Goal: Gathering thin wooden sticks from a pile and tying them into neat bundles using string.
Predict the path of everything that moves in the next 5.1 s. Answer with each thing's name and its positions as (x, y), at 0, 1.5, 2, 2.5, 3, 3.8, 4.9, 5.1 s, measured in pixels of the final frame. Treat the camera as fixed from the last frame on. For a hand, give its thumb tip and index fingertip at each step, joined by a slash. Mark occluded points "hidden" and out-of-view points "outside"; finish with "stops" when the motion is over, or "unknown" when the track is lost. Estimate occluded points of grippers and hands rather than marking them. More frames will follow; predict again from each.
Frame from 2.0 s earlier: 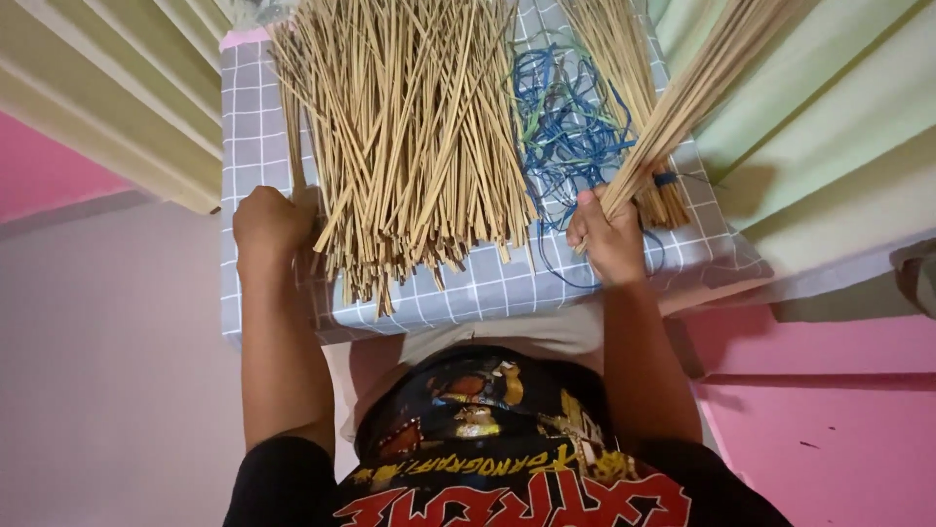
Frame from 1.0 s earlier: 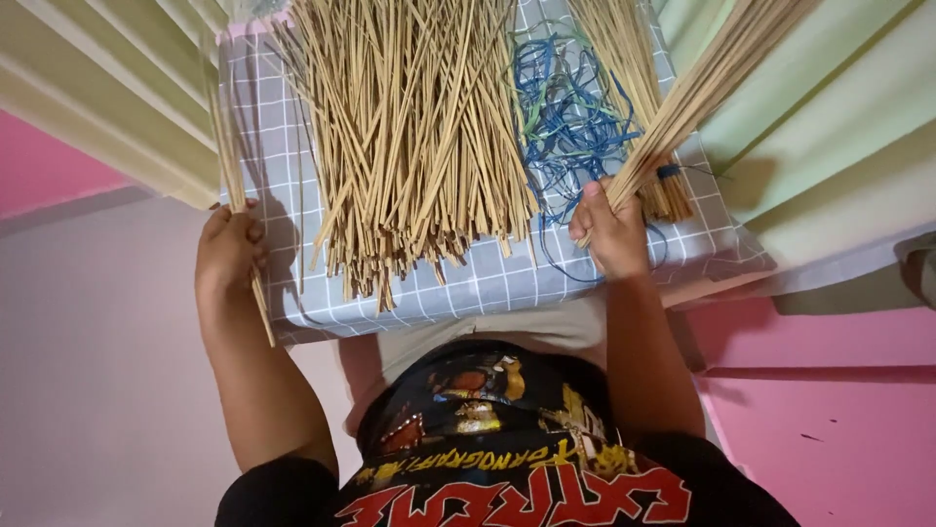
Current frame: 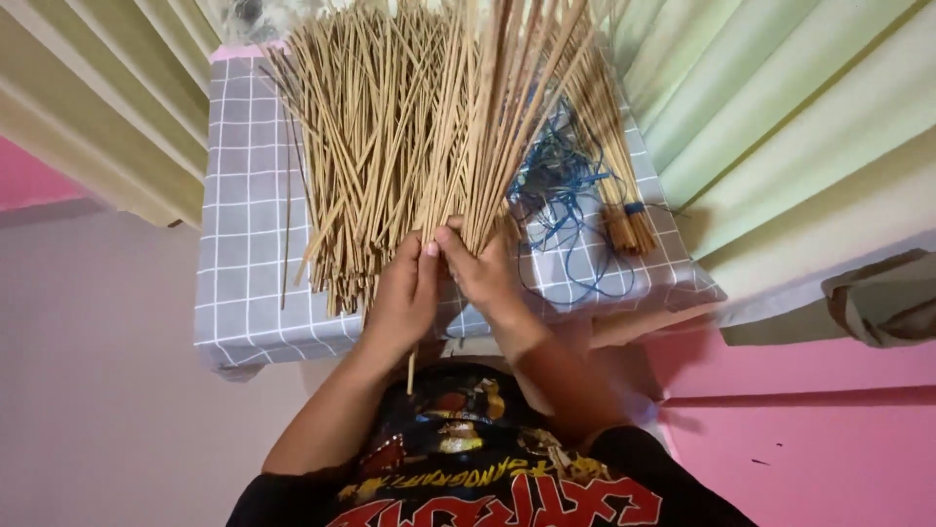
large bundle of thin wooden sticks: (505, 110) (536, 119) (561, 114) (542, 122) (558, 127) (566, 128) (624, 80) (707, 43)
small bunch of thin wooden sticks: (436, 168) (421, 178) (397, 170) (437, 183) (455, 192) (470, 186) hidden hidden
left hand: (436, 245)/(453, 248) (434, 250)/(434, 262) (410, 244)/(419, 266) (426, 257)/(440, 279) (437, 265)/(442, 285) (438, 263)/(439, 288) (434, 284)/(440, 268) (403, 278)/(408, 264)
right hand: (440, 224)/(445, 222) (453, 221)/(447, 216) (478, 211)/(469, 220) (450, 228)/(437, 231) (459, 224)/(456, 219) (455, 227)/(454, 221) (554, 141)/(549, 137) (627, 90)/(632, 84)

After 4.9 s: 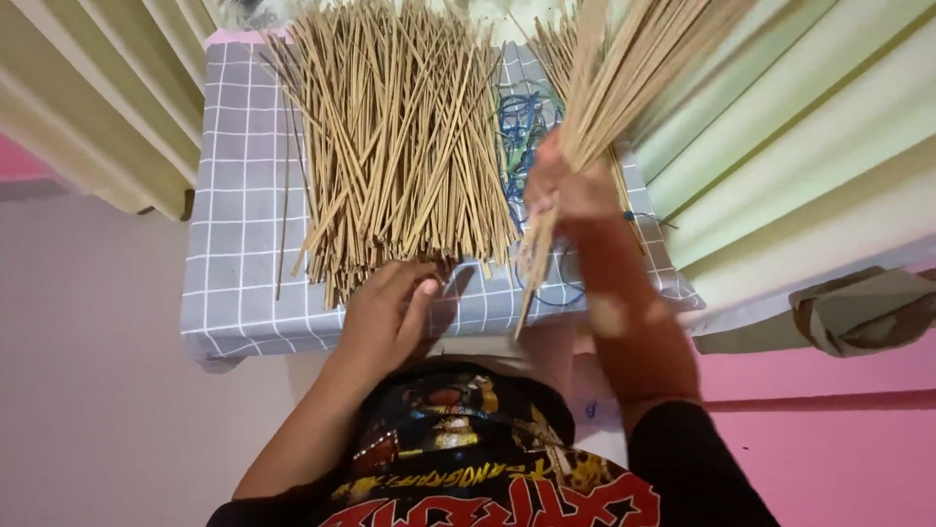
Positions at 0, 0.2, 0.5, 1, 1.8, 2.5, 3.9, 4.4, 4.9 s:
large bundle of thin wooden sticks: (614, 95) (692, 65) (731, 130) (690, 104) (638, 122) (643, 127) (688, 114) (545, 136) (570, 138)
small bunch of thin wooden sticks: hidden hidden hidden hidden (290, 148) (288, 141) (249, 122) (448, 172) (438, 168)
left hand: (428, 284)/(433, 269) (397, 277)/(401, 264) (281, 225)/(264, 221) (271, 213)/(276, 227) (296, 192)/(280, 199) (300, 201)/(278, 205) (250, 167)/(281, 174) (440, 252)/(434, 269) (426, 248)/(431, 265)
right hand: (546, 150)/(543, 146) (619, 104)/(623, 99) (622, 182)/(617, 168) (573, 194)/(576, 195) (544, 216)/(543, 229) (551, 213)/(551, 221) (581, 188)/(573, 214) (452, 223)/(447, 226) (469, 206)/(468, 205)

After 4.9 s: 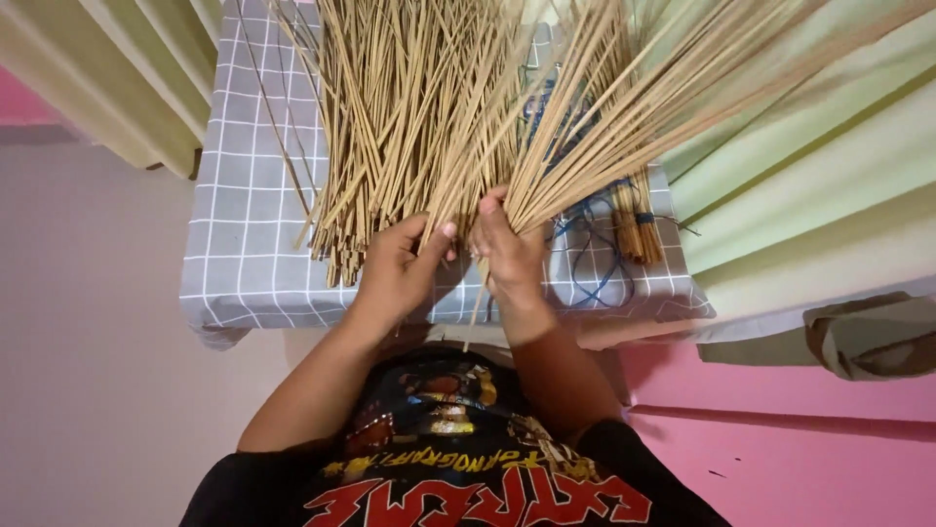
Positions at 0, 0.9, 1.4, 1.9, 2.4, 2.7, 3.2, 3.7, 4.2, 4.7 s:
large bundle of thin wooden sticks: (607, 129) (610, 140) (620, 139) (621, 143) (626, 141) (615, 143) (611, 135) (605, 140) (621, 135) (624, 143)
small bunch of thin wooden sticks: (468, 146) (439, 146) (471, 156) (478, 163) (466, 157) (476, 161) (466, 154) (475, 161) (470, 153) (484, 162)
left hand: (448, 228)/(450, 246) (438, 220)/(448, 243) (465, 241)/(462, 268) (464, 254)/(454, 274) (464, 244)/(454, 273) (465, 249)/(453, 275) (463, 244)/(453, 275) (463, 249)/(452, 279) (457, 241)/(448, 277) (463, 249)/(449, 282)
right hand: (495, 190)/(493, 188) (496, 202)/(497, 197) (497, 199)/(499, 195) (495, 205)/(497, 197) (514, 201)/(501, 208) (494, 205)/(498, 199) (517, 198)/(498, 237) (497, 198)/(492, 184) (511, 204)/(502, 200) (506, 201)/(504, 196)

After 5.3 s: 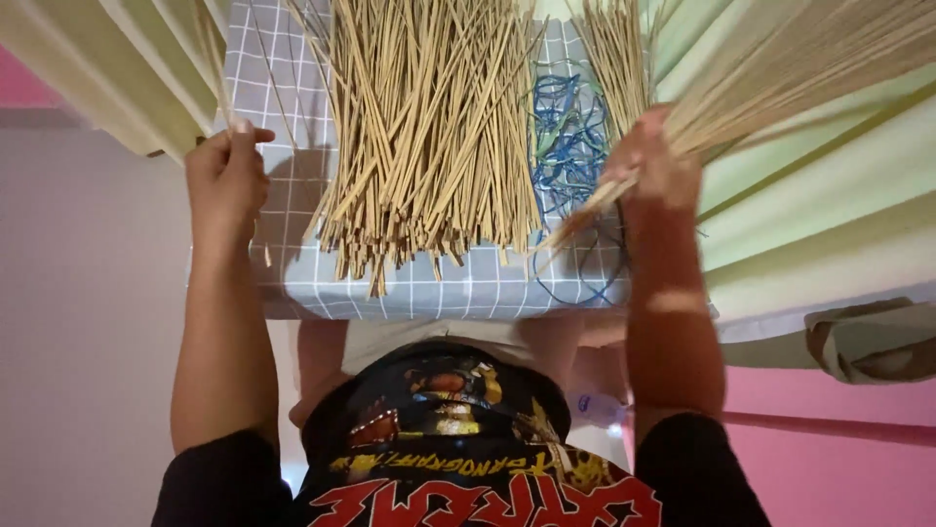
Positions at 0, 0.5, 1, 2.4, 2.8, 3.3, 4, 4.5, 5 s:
large bundle of thin wooden sticks: (739, 102) (750, 96) (712, 90) (201, 248) (229, 208) (267, 192) (251, 178) (237, 221) (236, 223)
small bunch of thin wooden sticks: (224, 102) (271, 108) hidden hidden hidden hidden hidden hidden hidden
left hand: (237, 127)/(268, 142) (280, 140)/(279, 143) (331, 161)/(327, 147) (264, 223)/(304, 245) (271, 199)/(302, 228) (364, 194)/(361, 240) (416, 211)/(376, 231) (309, 210)/(321, 255) (367, 249)/(340, 272)
right hand: (658, 120)/(654, 124) (605, 175)/(615, 188) (586, 198)/(582, 201) (388, 271)/(388, 249) (392, 299)/(376, 237) (384, 264)/(406, 197) (410, 267)/(400, 235) (408, 288)/(395, 258) (378, 318)/(431, 310)

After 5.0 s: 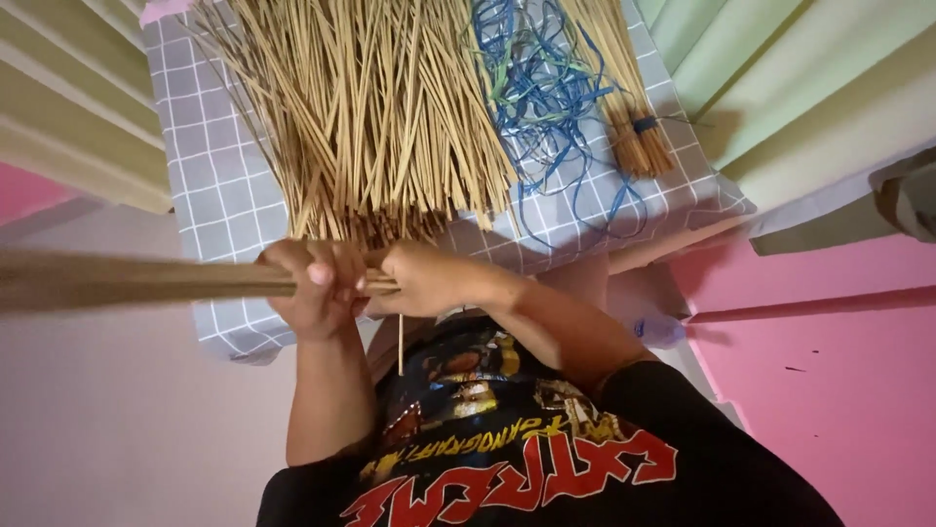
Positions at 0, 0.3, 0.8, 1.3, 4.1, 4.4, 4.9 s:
large bundle of thin wooden sticks: (183, 281) (218, 181) (469, 86) (296, 108) (188, 275) (185, 203) (186, 213)
green string: (502, 70) (502, 70) (502, 70) (502, 70) hidden (345, 171) (395, 165)
left hand: (319, 266)/(305, 294) (292, 306)/(266, 210) (457, 311)/(438, 286) (471, 307)/(462, 310) (310, 220)/(271, 222) (389, 171)/(311, 129) (437, 187)/(331, 128)
right hand: (363, 324)/(415, 301) (384, 272)/(409, 273) (466, 186)/(483, 209) (449, 214)/(457, 192) outside/(282, 14) (342, 113)/(308, 108) (369, 117)/(345, 95)

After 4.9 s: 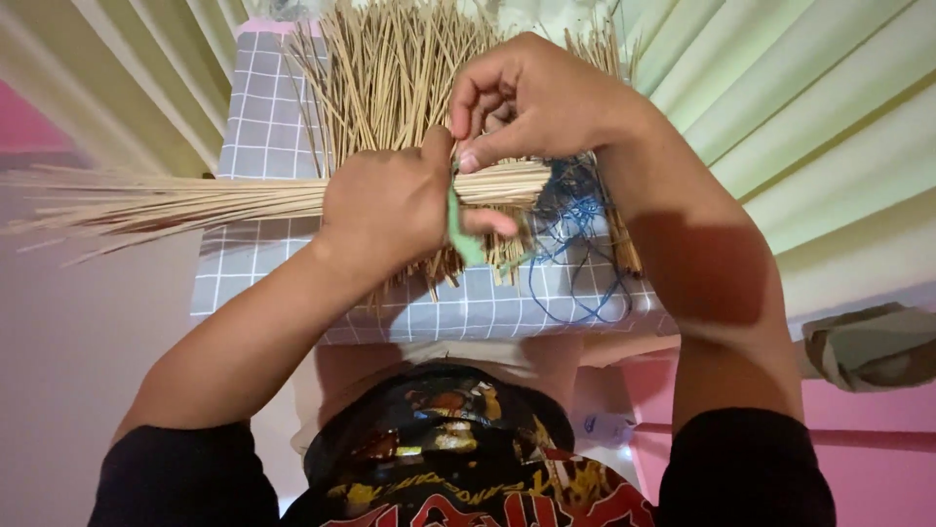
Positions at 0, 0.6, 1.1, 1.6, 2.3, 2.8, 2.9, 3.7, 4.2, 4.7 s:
large bundle of thin wooden sticks: (292, 198) (337, 184) (307, 196) (296, 195) (283, 196) (311, 219) (293, 220) (270, 204) (295, 233) (305, 237)
green string: (455, 212) (467, 154) (486, 197) (472, 197) (453, 198) (452, 238) (438, 226) (428, 204) (476, 254) (441, 207)
left hand: (513, 236)/(431, 168) (487, 134)/(470, 153) (493, 180)/(454, 191) (477, 186)/(451, 181) (458, 195)/(436, 179) (472, 214)/(435, 229) (457, 202)/(423, 211) (427, 174)/(399, 188) (482, 263)/(437, 235) (430, 191)/(411, 236)
right hand: (472, 168)/(461, 146) (509, 207)/(489, 196) (514, 222)/(539, 247) (475, 260)/(468, 274) (455, 280)/(457, 286) (483, 235)/(468, 222) (456, 282)/(437, 277) (436, 308)/(432, 312) (551, 216)/(546, 177) (467, 372)/(453, 381)

